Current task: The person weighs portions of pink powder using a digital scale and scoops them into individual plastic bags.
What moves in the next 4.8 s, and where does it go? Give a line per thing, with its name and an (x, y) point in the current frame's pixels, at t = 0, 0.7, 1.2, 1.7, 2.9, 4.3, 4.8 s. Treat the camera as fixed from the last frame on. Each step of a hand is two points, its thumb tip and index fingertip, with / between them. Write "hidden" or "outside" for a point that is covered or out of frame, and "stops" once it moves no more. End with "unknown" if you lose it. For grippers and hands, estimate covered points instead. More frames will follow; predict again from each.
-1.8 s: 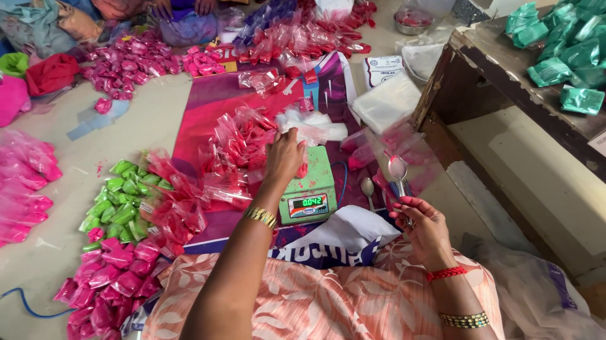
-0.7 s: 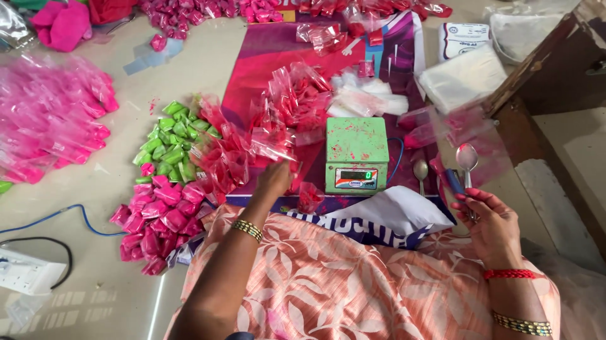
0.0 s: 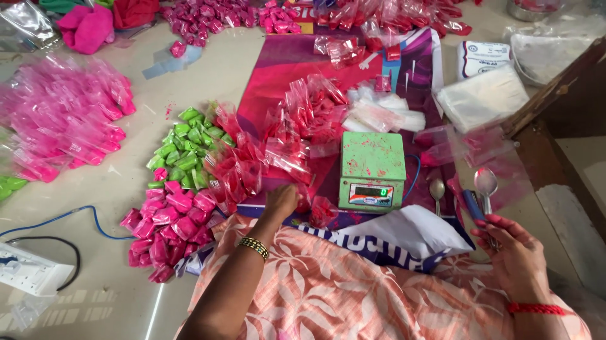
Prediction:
metal spoon: (486, 191) (499, 202) (484, 195) (477, 179) (478, 186) (477, 181) (474, 181)
small clear bag of red-pink powder: (301, 198) (243, 99) (239, 114) stops
small clear bag of red-pink powder: hidden hidden hidden (300, 166) (292, 164) (293, 171) (294, 184)
left hand: (302, 195)/(294, 194) (238, 87)/(239, 90) (276, 130)/(272, 132) (292, 156)/(289, 143) (284, 164)/(292, 157) (285, 166)/(289, 141) (291, 178)/(286, 159)
right hand: (494, 227)/(490, 218) (512, 242)/(509, 236) (497, 234)/(493, 227) (488, 217)/(481, 209) (484, 225)/(479, 216) (482, 218)/(477, 210) (479, 218)/(475, 210)

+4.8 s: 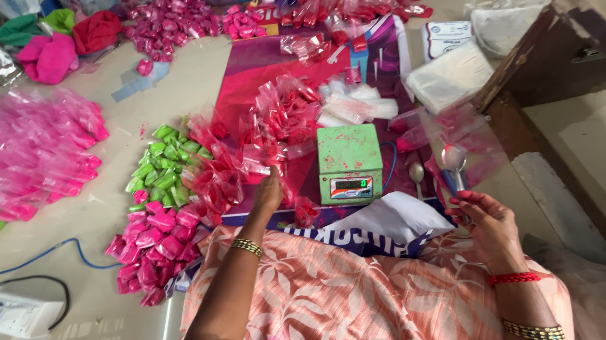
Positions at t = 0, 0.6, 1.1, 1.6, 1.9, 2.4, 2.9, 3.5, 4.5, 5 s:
metal spoon: (455, 166) (457, 163) (461, 166) (461, 170) (453, 172) (440, 176) (432, 173) (418, 160) (349, 131) (346, 117)
small clear bag of red-pink powder: (283, 191) (339, 142) stops
left hand: (279, 185)/(271, 167) (333, 127)/(333, 106) (301, 168)/(293, 151) (266, 212)/(266, 209) (267, 208)/(267, 205) (270, 207)/(271, 206) (271, 210)/(272, 207) (272, 215)/(273, 213) (281, 220)/(281, 217) (279, 220)/(279, 217)
right hand: (465, 202)/(461, 194) (464, 198)/(460, 192) (467, 199)/(463, 193) (466, 196)/(460, 188) (461, 196)/(457, 187) (453, 199)/(449, 189) (451, 202)/(446, 190) (456, 182)/(452, 175) (360, 122)/(359, 115) (364, 110)/(361, 105)

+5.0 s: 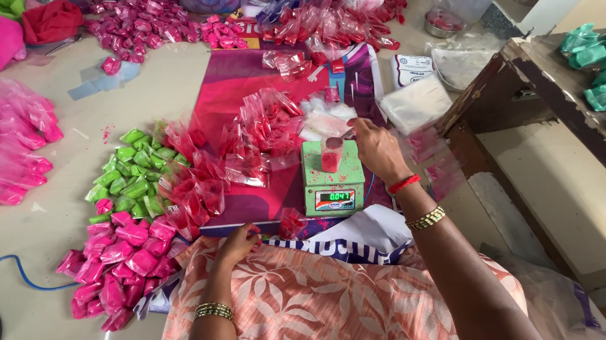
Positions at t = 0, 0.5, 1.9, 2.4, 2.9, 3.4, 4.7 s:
metal spoon: (342, 138) (346, 150) (347, 149) (314, 211) (309, 226) (310, 226) (336, 151)
left hand: (259, 236)/(258, 232) (261, 222)/(262, 219) (312, 177)/(307, 168) (283, 215)/(274, 207) (288, 218)/(284, 207) (285, 219)/(284, 207) (306, 184)/(307, 176)
right hand: (359, 133)/(356, 127) (366, 150)/(365, 143) (382, 149)/(376, 148) (350, 214)/(344, 212) (336, 233)/(331, 224) (334, 239)/(325, 228) (350, 146)/(349, 140)

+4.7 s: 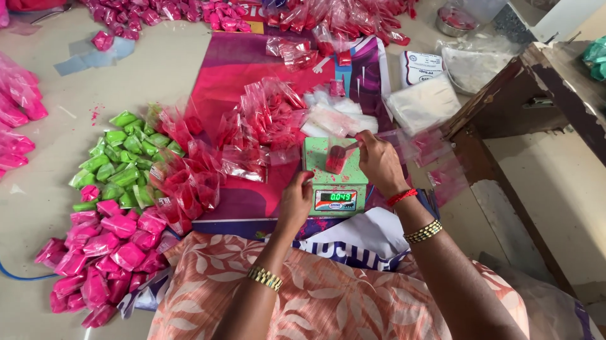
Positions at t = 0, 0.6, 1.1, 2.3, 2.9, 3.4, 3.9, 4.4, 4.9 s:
metal spoon: (347, 148) (358, 150) (371, 154) (361, 203) (422, 189) (405, 160) (345, 147) (345, 152) (348, 152)
left hand: (311, 182)/(312, 173) (327, 168)/(321, 159) (278, 197)/(276, 189) (278, 210)/(276, 206) (275, 215)/(272, 211) (274, 213)/(273, 209) (270, 206)/(270, 202) (322, 183)/(318, 171) (333, 180)/(320, 162)
right hand: (362, 144)/(361, 138) (386, 147)/(383, 143) (412, 165)/(409, 162) (396, 216)/(391, 208) (457, 220)/(455, 213) (447, 178)/(445, 171) (359, 137)/(359, 130) (362, 137)/(360, 131) (374, 137)/(370, 136)

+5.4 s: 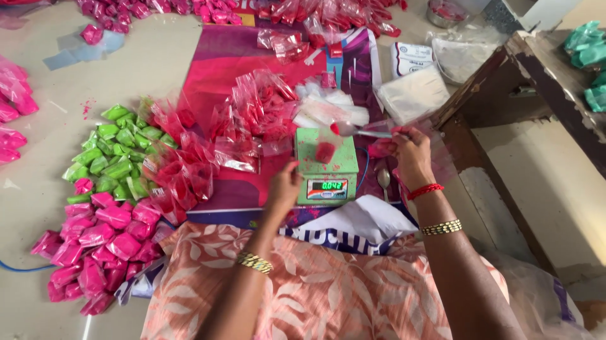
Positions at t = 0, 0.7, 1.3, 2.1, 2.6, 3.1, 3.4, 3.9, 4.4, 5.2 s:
metal spoon: (358, 131) (309, 201) (307, 213) (442, 178) (433, 178) (415, 184) (465, 162) (432, 167) (430, 173) (430, 182)
small clear bag of red-pink powder: (326, 150) (326, 150) (326, 150) (326, 150) (326, 150) (326, 150) (326, 150) (322, 146) (212, 84) (189, 116)
left hand: (300, 173)/(297, 162) (266, 194)/(264, 191) (265, 198)/(264, 197) (260, 205)/(259, 202) (256, 205)/(257, 202) (259, 203)/(259, 200) (268, 185)/(263, 172) (322, 137)/(317, 129) (212, 67)/(214, 68) (194, 105)/(188, 94)
right hand: (396, 134)/(392, 130) (341, 204)/(339, 198) (329, 230)/(319, 220) (447, 216)/(443, 205) (440, 218)/(436, 207) (430, 219)/(424, 210) (458, 209)/(453, 196) (438, 211)/(432, 200) (440, 212)/(434, 204) (439, 216)/(434, 211)

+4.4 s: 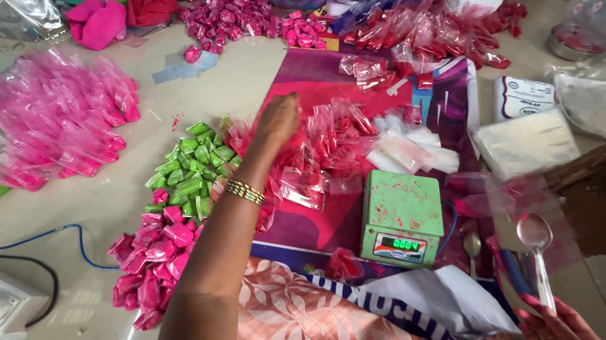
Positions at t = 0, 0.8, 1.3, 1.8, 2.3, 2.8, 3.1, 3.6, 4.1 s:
metal spoon: (538, 250) (534, 258) (528, 254) (531, 248) (541, 272) (533, 269) (531, 272) (529, 268) (524, 267)
small clear bag of red-pink powder: (292, 123) (265, 147) (265, 151) (265, 157) stops
small clear bag of red-pink powder: hidden hidden hidden (316, 194) (313, 210) (301, 231) (303, 224) (303, 216) (303, 230)
left hand: (294, 107)/(296, 107) (271, 136)/(267, 125) (282, 142)/(284, 143) (308, 200)/(307, 201) (304, 205)/(302, 208) (295, 224)/(293, 226) (302, 214)/(300, 216) (298, 207)/(296, 209) (294, 226)/(294, 226)
right hand: (550, 307)/(539, 292) (545, 308)/(536, 297) (547, 318)/(536, 300) (548, 311)/(536, 293) (561, 336)/(549, 318) (555, 332)/(546, 315) (553, 333)/(543, 315) (552, 332)/(542, 314) (549, 329)/(538, 311)

